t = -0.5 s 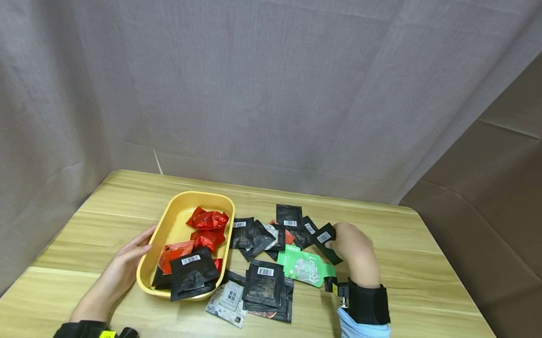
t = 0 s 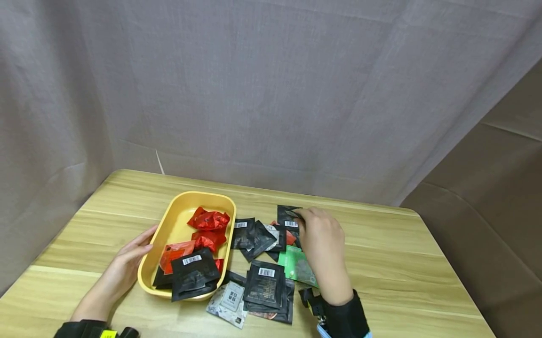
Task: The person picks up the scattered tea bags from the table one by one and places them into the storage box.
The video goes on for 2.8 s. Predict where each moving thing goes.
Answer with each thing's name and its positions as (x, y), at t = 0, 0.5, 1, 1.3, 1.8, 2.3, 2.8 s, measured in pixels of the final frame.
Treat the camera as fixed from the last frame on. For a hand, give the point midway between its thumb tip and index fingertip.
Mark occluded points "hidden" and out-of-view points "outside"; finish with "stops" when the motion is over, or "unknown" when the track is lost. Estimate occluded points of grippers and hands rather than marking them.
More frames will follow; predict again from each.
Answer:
black tea bag with red-brown label: (296, 214) (200, 253) (188, 266) (190, 268) (198, 267) stops
right hand: (303, 216) (220, 251) (195, 273) (198, 268) (242, 232) (247, 236) unknown

